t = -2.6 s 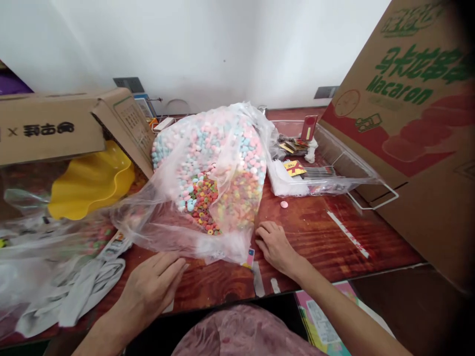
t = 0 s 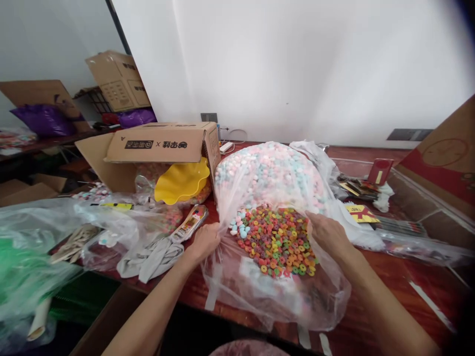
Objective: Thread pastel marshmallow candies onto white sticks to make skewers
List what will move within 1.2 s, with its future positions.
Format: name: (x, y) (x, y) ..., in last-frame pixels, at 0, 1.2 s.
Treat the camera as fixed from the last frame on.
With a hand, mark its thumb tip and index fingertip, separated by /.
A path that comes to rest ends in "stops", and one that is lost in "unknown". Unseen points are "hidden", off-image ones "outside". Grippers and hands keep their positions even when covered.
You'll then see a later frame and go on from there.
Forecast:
clear bag of colorful gummy rings: (278, 240) (288, 248)
left hand: (214, 232)/(218, 233) (201, 225)/(208, 207)
right hand: (313, 222)/(306, 215) (281, 251)/(270, 240)

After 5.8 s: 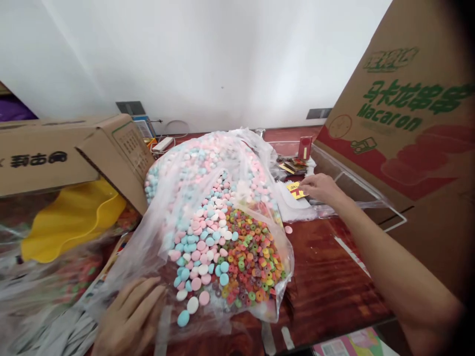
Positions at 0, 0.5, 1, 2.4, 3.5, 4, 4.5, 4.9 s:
bunch of white sticks: hidden hidden (306, 161) (351, 270) (325, 260) (312, 259) (315, 312) (245, 305)
pale pink marshmallow: hidden hidden hidden hidden hidden hidden (206, 289) (196, 296)
left hand: (156, 298)/(167, 291) (170, 305)/(181, 301) (177, 306)/(187, 306) (172, 340)/(180, 339) (202, 309)/(208, 309) (201, 300)/(210, 301) (206, 294)/(209, 278) (201, 303)/(197, 285)
right hand: (299, 189)/(296, 190) (276, 192)/(278, 188) (288, 166)/(289, 165) (334, 252)/(308, 245) (305, 267)/(303, 260) (301, 267)/(305, 261) (284, 316)/(283, 312) (235, 321)/(243, 343)

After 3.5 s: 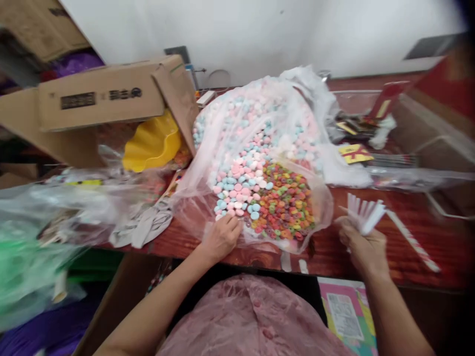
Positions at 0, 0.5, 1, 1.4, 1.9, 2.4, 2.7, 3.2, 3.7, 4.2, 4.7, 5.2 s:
bunch of white sticks: (364, 218) (348, 215) (339, 246) (272, 230) (271, 239) (291, 221) (285, 236) (279, 236) (293, 240) (302, 247) (285, 252) (279, 248)
pale pink marshmallow: hidden hidden (240, 213) (234, 212) (240, 215) (272, 218) (276, 236) (270, 235) (281, 239) (288, 243) (271, 246) (269, 243)
left hand: (235, 227)/(239, 229) (234, 222)/(241, 225) (240, 216)/(242, 208) (238, 216)/(235, 206) (243, 218)/(246, 213) (255, 225)/(260, 221) (253, 231)/(258, 232) (242, 230)/(246, 233) (246, 228)/(250, 233) (265, 239)/(265, 244) (258, 230)/(251, 223) (257, 229)/(254, 226)
right hand: (337, 220)/(335, 216) (333, 219)/(337, 217) (307, 243)/(305, 242) (262, 237)/(265, 252) (258, 246)/(257, 255) (274, 229)/(275, 238) (281, 243)/(279, 250) (275, 244)/(277, 254) (286, 248)/(290, 259) (293, 255)/(298, 266) (282, 259)/(283, 270) (282, 256)/(273, 261)

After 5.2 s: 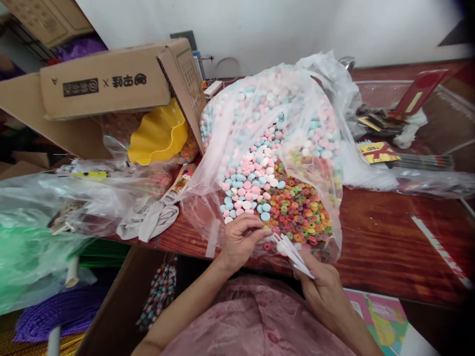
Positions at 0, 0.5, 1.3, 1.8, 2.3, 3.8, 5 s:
bunch of white sticks: (295, 255) (294, 248) (296, 253) (306, 252) (303, 248) (343, 237) (313, 253)
pale pink marshmallow: (284, 248) (279, 240) (277, 241) (279, 238) (279, 237) (312, 230) (297, 243)
yellow-green gummy ring: (266, 229) (269, 228) (266, 230) (267, 228) (271, 230) (311, 225) (294, 239)
left hand: (272, 233)/(268, 230) (267, 222)/(266, 218) (265, 221)/(269, 219) (264, 220)/(271, 219) (266, 223)/(277, 223) (228, 222)/(229, 221) (241, 226)/(242, 229)
right hand: (298, 264)/(288, 268) (289, 255)/(281, 259) (281, 256)/(281, 266) (282, 250)/(276, 247) (281, 247)/(277, 241) (309, 240)/(309, 236) (303, 257)/(293, 247)

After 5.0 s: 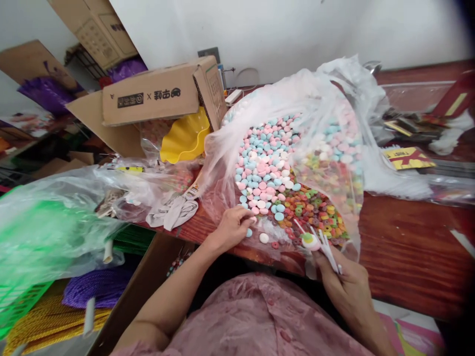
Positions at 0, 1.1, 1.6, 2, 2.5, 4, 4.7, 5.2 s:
bunch of white sticks: (328, 253) (337, 252) (324, 248) (311, 241) (309, 246) (309, 247) (317, 250) (368, 249)
pale pink marshmallow: (311, 242) (319, 240) (311, 242) (301, 238) (298, 241) (297, 241) (296, 240) (338, 236)
yellow-green gummy ring: (308, 238) (316, 236) (308, 238) (298, 235) (294, 238) (292, 237) (293, 235) (335, 228)
blue and pink marshmallow: hidden hidden (281, 214) (284, 217) (273, 211) (285, 222) (291, 226) (331, 221)
left hand: (255, 222)/(256, 225) (288, 221)/(284, 221) (276, 216)/(278, 220) (283, 212)/(285, 221) (275, 207)/(273, 206) (289, 226)/(293, 217) (294, 240)/(297, 225) (306, 206)/(319, 204)
right hand: (316, 257)/(307, 247) (323, 256)/(314, 247) (320, 256)/(309, 252) (308, 248)/(306, 259) (307, 253)/(301, 258) (301, 252)/(291, 254) (298, 252)/(290, 252) (338, 248)/(330, 244)

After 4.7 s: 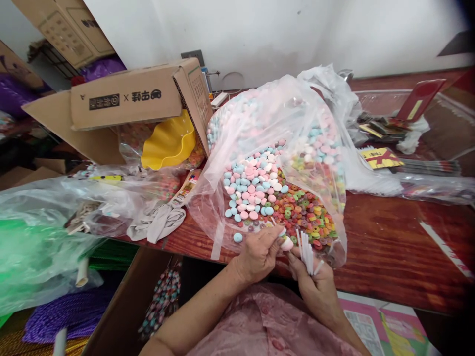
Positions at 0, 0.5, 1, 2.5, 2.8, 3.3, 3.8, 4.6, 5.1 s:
bunch of white sticks: (307, 253) (354, 249) (314, 241) (318, 237) (323, 241) (295, 252) stops
pale pink marshmallow: (286, 244) (326, 237) (296, 233) (300, 233) (305, 238) (286, 244) (286, 247) stops
yellow-green gummy ring: (284, 239) (323, 230) (292, 227) (297, 229) (302, 233) (282, 240) (283, 243) stops
blue and pink marshmallow: (281, 231) (318, 222) (286, 220) (294, 223) (298, 227) (277, 236) (278, 239) stops
red gummy ring: hidden hidden (276, 202) (291, 217) (294, 220) (274, 231) (275, 236) stops
pink and white marshmallow: hidden hidden hidden hidden (240, 203) (259, 223) stops
left hand: (285, 245)/(287, 230) (294, 209)/(306, 207) (281, 200)/(278, 198) (231, 192)/(232, 191) (242, 206)/(243, 210) (256, 226)/(259, 228) (262, 229)/(264, 233) (263, 223)/(258, 211) (265, 227)/(263, 219)
right hand: (289, 257)/(282, 258) (327, 249)/(318, 245) (303, 247)/(292, 244) (301, 243)/(295, 240) (305, 248)/(298, 244) (296, 256)/(291, 262) (296, 258)/(295, 268) (297, 262)/(294, 273) (295, 262)/(292, 271)

